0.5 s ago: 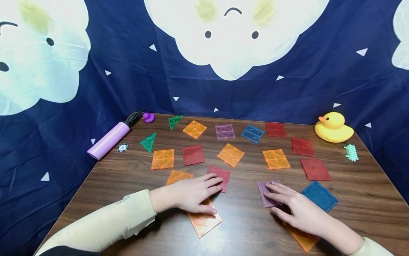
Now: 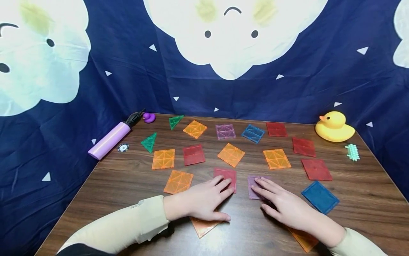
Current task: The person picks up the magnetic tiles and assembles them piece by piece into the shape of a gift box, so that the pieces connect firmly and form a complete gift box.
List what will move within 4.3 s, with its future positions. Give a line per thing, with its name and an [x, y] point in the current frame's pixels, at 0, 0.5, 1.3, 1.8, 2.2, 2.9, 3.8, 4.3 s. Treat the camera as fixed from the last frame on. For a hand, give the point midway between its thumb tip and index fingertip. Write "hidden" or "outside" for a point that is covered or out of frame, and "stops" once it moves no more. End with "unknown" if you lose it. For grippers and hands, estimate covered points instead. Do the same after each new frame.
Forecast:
red square magnetic tile: [225, 181] [232, 182] [236, 183] [236, 182] [237, 182] [233, 180] stops
orange square magnetic tile: [277, 159] [277, 159] [274, 159] [262, 159] [259, 161] [258, 162] [257, 161] [254, 161]
left hand: [228, 204] [235, 206] [240, 208] unknown
right hand: [251, 197] [247, 196] [264, 163] [253, 165] [250, 167] [248, 180] stops

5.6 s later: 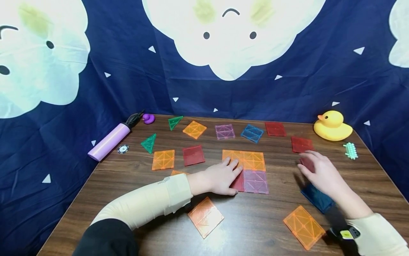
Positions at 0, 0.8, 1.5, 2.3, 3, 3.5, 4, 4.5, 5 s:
red square magnetic tile: [313, 169] [284, 163] [272, 162] stops
blue square magnetic tile: [318, 197] [318, 197] [318, 197] [313, 192] [283, 186] [273, 183] stops
left hand: [236, 179] [235, 181] [235, 181] [235, 180] [234, 181] [234, 180] [234, 180] [216, 160] [198, 169]
right hand: [293, 162] [275, 169] [268, 168] [309, 200] [279, 192] [268, 190] [258, 184] [252, 181] [251, 181]

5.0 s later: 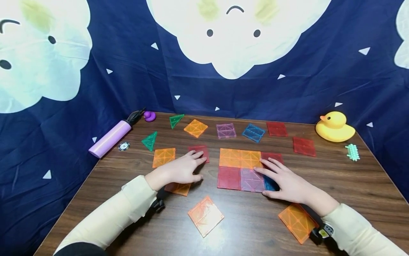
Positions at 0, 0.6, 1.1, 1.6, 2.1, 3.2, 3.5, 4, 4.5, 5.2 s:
red square magnetic tile: [198, 154] [210, 156] stops
orange square magnetic tile: [179, 186] [179, 186] [179, 186] [182, 180] [200, 175] [207, 175] stops
left hand: [199, 168] [207, 169] [193, 166] [182, 198] [200, 190] [208, 188] [207, 188] [205, 181] [217, 140] [223, 140]

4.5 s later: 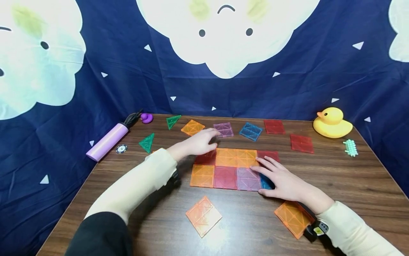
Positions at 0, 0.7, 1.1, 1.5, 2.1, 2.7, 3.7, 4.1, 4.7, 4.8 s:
purple square magnetic tile: [224, 130] [225, 132] [224, 140] [226, 140] [224, 138] [224, 138] [224, 138] [224, 138] [224, 141] [225, 141]
blue square magnetic tile: [251, 132] [251, 132] [251, 132] [251, 132] [253, 132] [249, 138] [247, 142] stops
left hand: [213, 140] [220, 140] [218, 148] [225, 142] [249, 140] [246, 148] [231, 151] [213, 162] [219, 156] [221, 156]

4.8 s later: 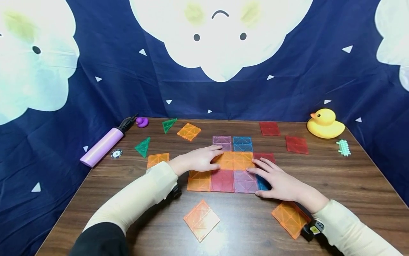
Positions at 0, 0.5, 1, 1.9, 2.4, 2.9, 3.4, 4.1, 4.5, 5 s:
orange square magnetic tile: [202, 220] [202, 220] [202, 220] [202, 220] [202, 220] [217, 210] [220, 199] stops
left hand: [217, 159] [226, 155] [234, 156] [198, 194] [193, 231] [210, 219] [217, 205] [219, 172] unknown

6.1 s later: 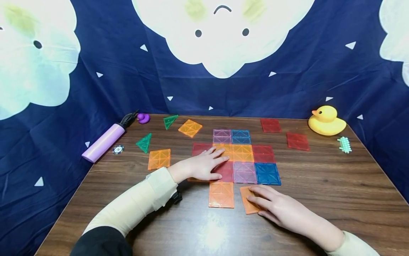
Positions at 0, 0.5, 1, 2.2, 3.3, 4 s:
red square magnetic tile: [263, 154] [263, 154] [263, 154] [263, 154] [258, 148] [256, 148]
blue square magnetic tile: [268, 174] [268, 174] [268, 174] [268, 174] [263, 169] [261, 166]
orange square magnetic tile: [221, 195] [221, 195] [221, 195] [222, 194] hidden [222, 176]
orange square magnetic tile: [254, 199] [246, 196] [247, 197] [248, 196] [251, 187] [249, 178]
right hand: [247, 207] [239, 203] [240, 201] [275, 154] [259, 150] [255, 148]

